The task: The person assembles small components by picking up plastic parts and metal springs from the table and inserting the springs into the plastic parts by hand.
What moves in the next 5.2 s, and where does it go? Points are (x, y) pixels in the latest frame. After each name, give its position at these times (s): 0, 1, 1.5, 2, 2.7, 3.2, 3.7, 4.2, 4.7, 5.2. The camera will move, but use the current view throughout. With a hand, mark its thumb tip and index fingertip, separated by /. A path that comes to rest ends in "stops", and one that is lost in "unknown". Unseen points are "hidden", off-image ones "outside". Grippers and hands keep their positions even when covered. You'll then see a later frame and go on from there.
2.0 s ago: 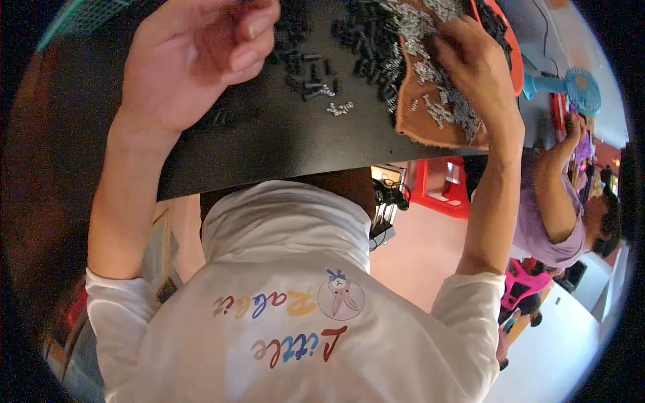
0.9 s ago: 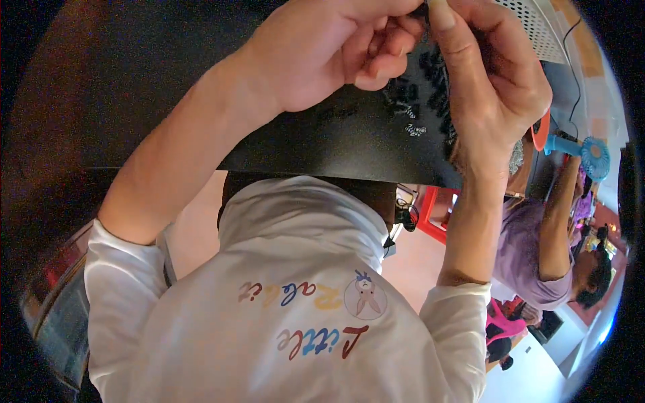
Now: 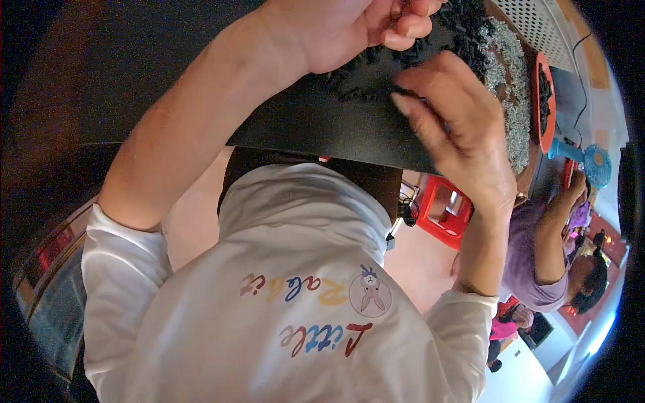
black plastic sleeve: hidden (460, 22) (466, 39) (468, 68) (466, 75) (465, 76) (465, 83) (465, 87) (466, 110) (476, 111)
black plastic plunger: (400, 91) (484, 52) (495, 73) (481, 90) (480, 100) (477, 101) (475, 104) (470, 102) (462, 121) (468, 126)
left hand: outside outside/(457, 29) (466, 14)/(458, 45) (471, 35)/(459, 64) (469, 42)/(447, 74) (466, 46)/(452, 76) (468, 57)/(445, 84) (481, 67)/(450, 90) (494, 72)/(446, 103) (463, 33)/(433, 79)
right hand: (413, 97)/(415, 82) (483, 69)/(490, 62) (491, 85)/(496, 69) (466, 93)/(488, 89) (460, 100)/(490, 99) (458, 101)/(485, 99) (456, 102)/(484, 103) (447, 103)/(476, 104) (439, 119)/(470, 86) (448, 120)/(482, 100)

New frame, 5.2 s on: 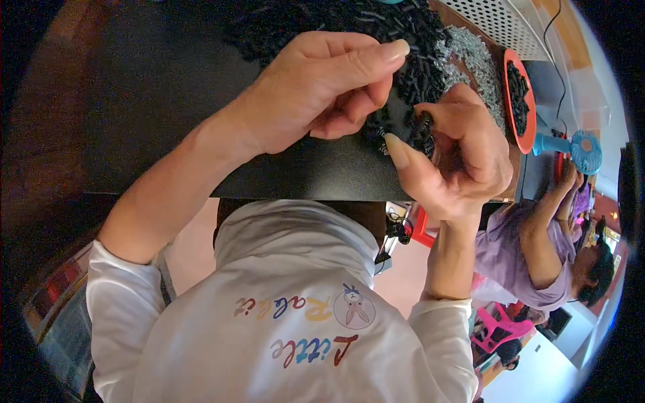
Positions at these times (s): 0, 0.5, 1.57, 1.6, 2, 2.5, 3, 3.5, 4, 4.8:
black plastic sleeve: (422, 122) (418, 127) (531, 109) (532, 109) (534, 103) hidden hidden hidden hidden hidden
black plastic plunger: (415, 139) (414, 139) (527, 111) (527, 111) (531, 103) hidden hidden hidden hidden hidden
black plastic sleeve: hidden hidden hidden hidden hidden hidden hidden (399, 48) (414, 60) (409, 68)
left hand: (394, 43)/(370, 99) (394, 45)/(368, 94) (372, 44)/(352, 93) (371, 43)/(352, 93) unknown
right hand: (395, 137)/(426, 108) (389, 137)/(423, 127) (523, 108)/(535, 107) (523, 108)/(535, 108) (530, 107)/(538, 109) (465, 75)/(464, 57) (423, 50)/(416, 32) (401, 55)/(403, 39) (415, 73)/(415, 54) (426, 59)/(412, 61)

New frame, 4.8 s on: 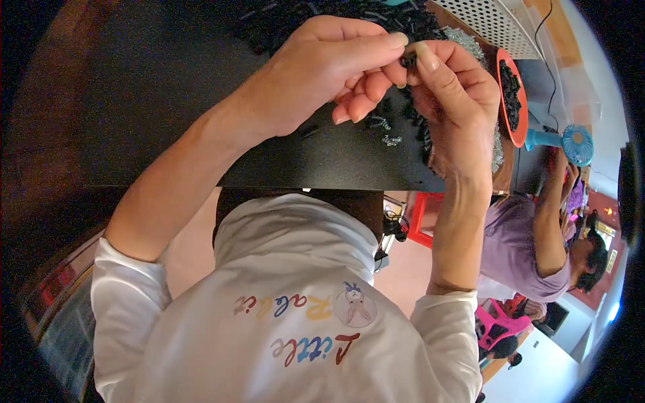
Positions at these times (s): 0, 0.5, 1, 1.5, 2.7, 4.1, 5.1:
black plastic sleeve: (408, 60) (399, 69) (387, 66) (377, 53) (367, 50) (369, 44) (372, 45)
left hand: (397, 35)/(397, 82) (398, 43)/(383, 86) (371, 45)/(376, 90) (349, 22)/(370, 43) (355, 30)/(360, 65) (357, 23)/(360, 66) (360, 24)/(363, 67)
right hand: (424, 51)/(410, 54) (395, 82)/(404, 82) (387, 85)/(393, 73) (387, 76)/(404, 71) (492, 191)/(493, 181) (495, 173)/(496, 164) unknown

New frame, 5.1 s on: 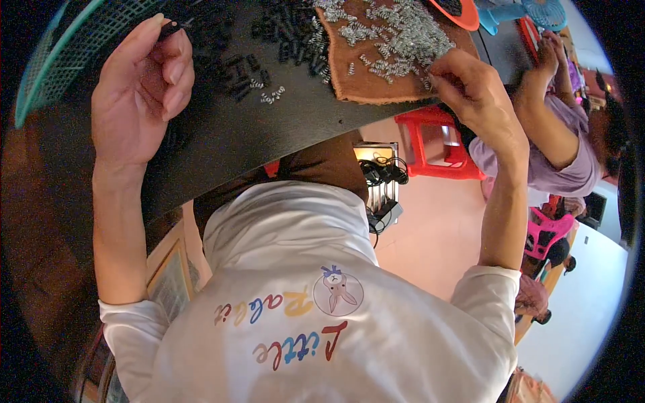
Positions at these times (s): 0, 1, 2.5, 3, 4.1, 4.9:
black plastic sleeve: (169, 28) (170, 35) (145, 37) hidden hidden (170, 12)
small metal spring: hidden (412, 27) (142, 27) hidden hidden hidden
black plastic plunger: hidden hidden hidden hidden (234, 18) (248, 8)
left hand: (148, 23)/(172, 52) (150, 29)/(172, 62) (122, 28)/(156, 52) (116, 11)/(136, 11) (124, 22)/(148, 28) (152, 12)/(170, 22)

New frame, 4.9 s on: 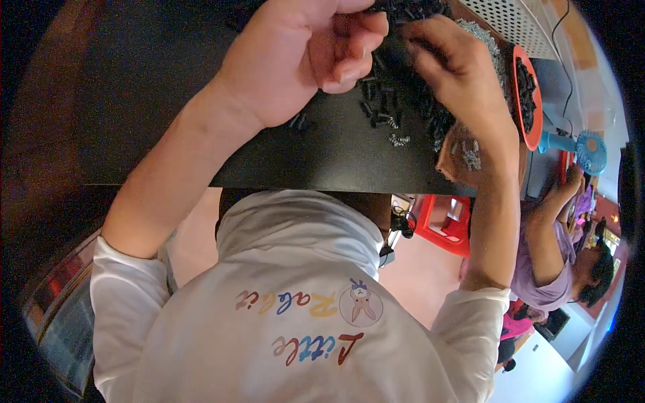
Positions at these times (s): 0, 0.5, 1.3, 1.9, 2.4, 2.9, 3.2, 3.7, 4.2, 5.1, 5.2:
black plastic sleeve: (377, 8) (376, 41) (392, 60) (391, 62) hidden hidden hidden (395, 55) (394, 67) (409, 89) (410, 90)
small metal spring: hidden (375, 46) (394, 61) hidden hidden hidden hidden hidden hidden hidden hidden
black plastic plunger: (408, 45) (410, 55) (420, 73) (410, 81) hidden hidden hidden (407, 59) (411, 79) (418, 100) (420, 101)
left hand: outside/(375, 18) (362, 19)/(360, 66) (388, 37)/(376, 75) (392, 42)/(369, 76) (395, 44)/(366, 78) (401, 48)/(372, 81) (395, 41)/(363, 75) (396, 37)/(364, 69) (396, 44)/(361, 76) (414, 67)/(381, 94) (417, 66)/(380, 92)
right hand: (408, 46)/(407, 33) (416, 64)/(413, 45) (439, 69)/(422, 74) (414, 80)/(418, 83) (413, 85)/(415, 86) (414, 84)/(414, 86) (410, 78)/(409, 78) (421, 64)/(420, 47) (409, 87)/(419, 76) (409, 108)/(425, 103) (410, 108)/(426, 103)

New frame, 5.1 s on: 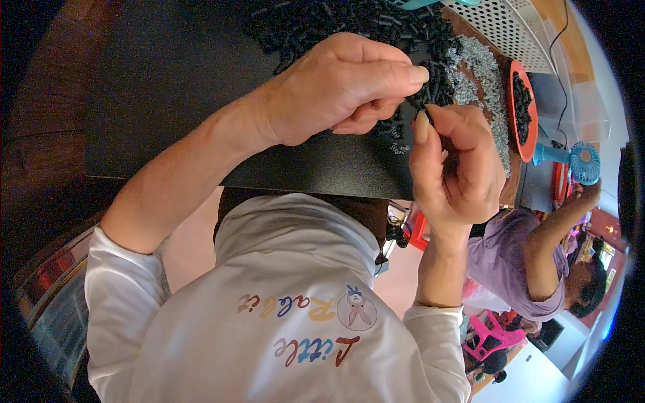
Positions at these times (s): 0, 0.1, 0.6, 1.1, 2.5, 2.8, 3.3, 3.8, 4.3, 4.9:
black plastic sleeve: (416, 99) (418, 99) (420, 100) (433, 106) (405, 93) (407, 94) (409, 81) (407, 81) (421, 89) (458, 120)
black plastic plunger: (426, 112) (428, 113) (428, 110) (434, 121) (398, 100) (399, 100) (406, 92) (406, 92) (413, 102) (449, 127)
left hand: (423, 74)/(384, 103) (426, 73)/(384, 101) (434, 76)/(393, 99) (456, 74)/(420, 112) (422, 71)/(393, 89) (419, 72)/(391, 89) (415, 61)/(406, 78) (413, 59)/(407, 75) (423, 65)/(399, 90) (399, 15)/(391, 53)
right hand: (415, 120)/(434, 115) (416, 120)/(435, 115) (420, 120)/(437, 115) (419, 126)/(445, 81) (388, 112)/(414, 82) (391, 107)/(415, 86) (402, 106)/(421, 94) (399, 102)/(412, 102) (401, 104)/(423, 79) (428, 121)/(464, 116)

